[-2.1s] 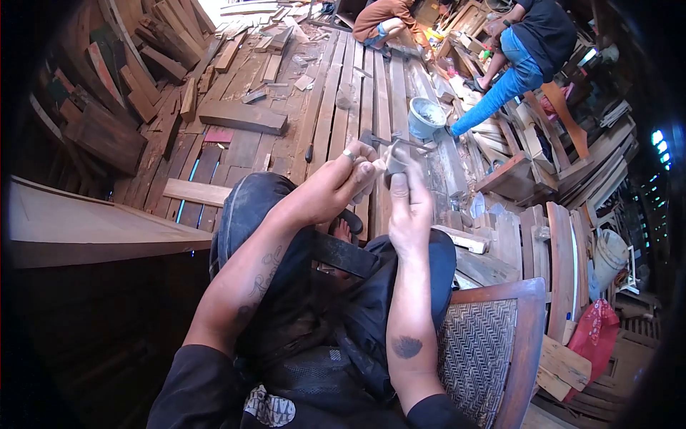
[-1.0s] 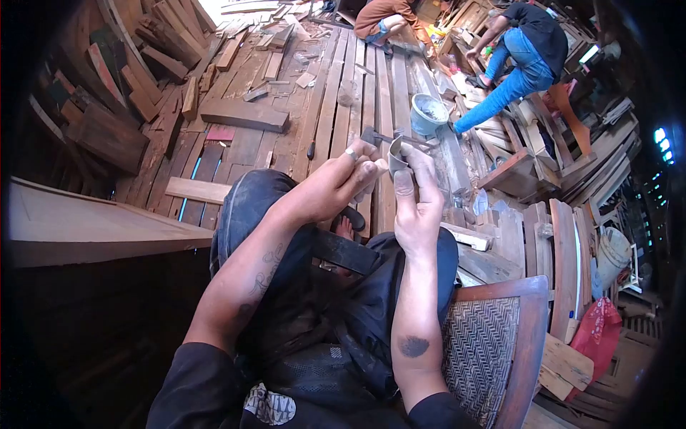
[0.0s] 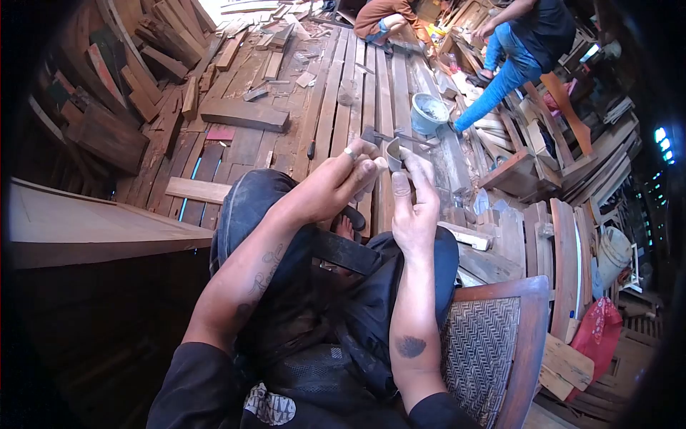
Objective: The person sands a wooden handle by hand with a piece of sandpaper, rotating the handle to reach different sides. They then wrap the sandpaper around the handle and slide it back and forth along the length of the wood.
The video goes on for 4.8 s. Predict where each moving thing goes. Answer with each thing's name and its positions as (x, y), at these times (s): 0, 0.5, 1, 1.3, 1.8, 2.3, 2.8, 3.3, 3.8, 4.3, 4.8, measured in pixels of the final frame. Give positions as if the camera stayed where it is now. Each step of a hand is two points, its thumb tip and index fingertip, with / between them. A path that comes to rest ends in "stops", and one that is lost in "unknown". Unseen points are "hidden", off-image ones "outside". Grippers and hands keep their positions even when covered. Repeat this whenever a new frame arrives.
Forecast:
wooden handle: (379, 164) (375, 160) (379, 164) (379, 164) (380, 163) (331, 181) (327, 174) (307, 186) (345, 215) (343, 205) (374, 144)
piece of sandpaper: (393, 154) (389, 153) (393, 151) (392, 150) (397, 149) (400, 156) (374, 158) (390, 169) (426, 170) (350, 126) (381, 120)
left hand: (373, 167)/(378, 161) (368, 161)/(371, 158) (367, 161)/(374, 161) (370, 164)/(375, 161) (367, 160)/(372, 159) (344, 132)/(343, 150) (336, 133)/(336, 150) (269, 103)/(275, 129) (372, 145)/(361, 169) (336, 149)/(356, 192) (358, 135)/(378, 165)
right hand: (397, 172)/(401, 151) (391, 170)/(396, 148) (392, 172)/(396, 147) (393, 169)/(395, 144) (395, 169)/(394, 147) (402, 170)/(402, 155) (373, 174)/(371, 162) (392, 174)/(387, 161) (434, 175)/(429, 154) (347, 169)/(375, 102) (360, 153)/(394, 102)

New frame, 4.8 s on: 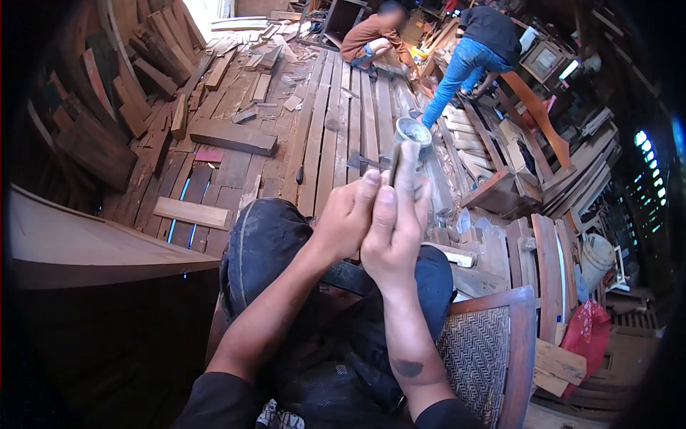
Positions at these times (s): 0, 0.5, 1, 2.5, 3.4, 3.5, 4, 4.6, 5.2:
wooden handle: (383, 180) (376, 166) (384, 174) (426, 205) (421, 198) (424, 202) (403, 189) hidden hidden
piece of sandpaper: (397, 163) (388, 150) (404, 144) (446, 176) (441, 174) (448, 167) (423, 168) (397, 154) (395, 153)
left hand: (372, 173)/(384, 197) (364, 166)/(377, 182) (372, 174)/(386, 178) (418, 204)/(412, 211) (411, 200)/(407, 208) (412, 202)/(409, 205) (398, 192)/(403, 193) (373, 182)/(381, 190) (373, 186)/(383, 189)
right hand: (379, 191)/(408, 146) (380, 171)/(386, 144) (396, 166)/(385, 161) (448, 190)/(437, 168) (437, 189)/(433, 166) (440, 182)/(442, 157) (413, 190)/(411, 165) (385, 183)/(397, 147) (381, 180)/(397, 143)

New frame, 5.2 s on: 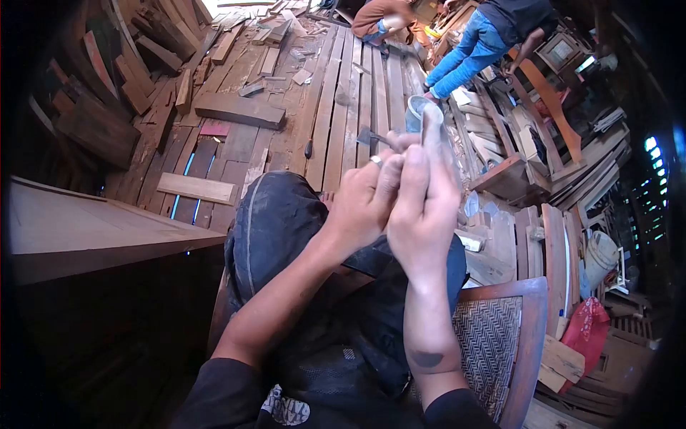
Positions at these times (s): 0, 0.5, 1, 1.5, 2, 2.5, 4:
piece of sandpaper: (426, 127) (423, 134) (426, 124) (426, 116) (401, 128) (402, 116) (417, 133)
left hand: (399, 160)/(407, 165) (405, 166)/(411, 162) (408, 170)/(415, 161) (398, 166)/(408, 165) (388, 166)/(396, 171) (386, 161)/(398, 170) (381, 164)/(389, 188)
right hand: (411, 154)/(427, 116) (414, 161)/(425, 123) (412, 151)/(428, 109) (421, 140)/(434, 102) (402, 157)/(415, 110) (399, 147)/(416, 94) (410, 159)/(426, 114)

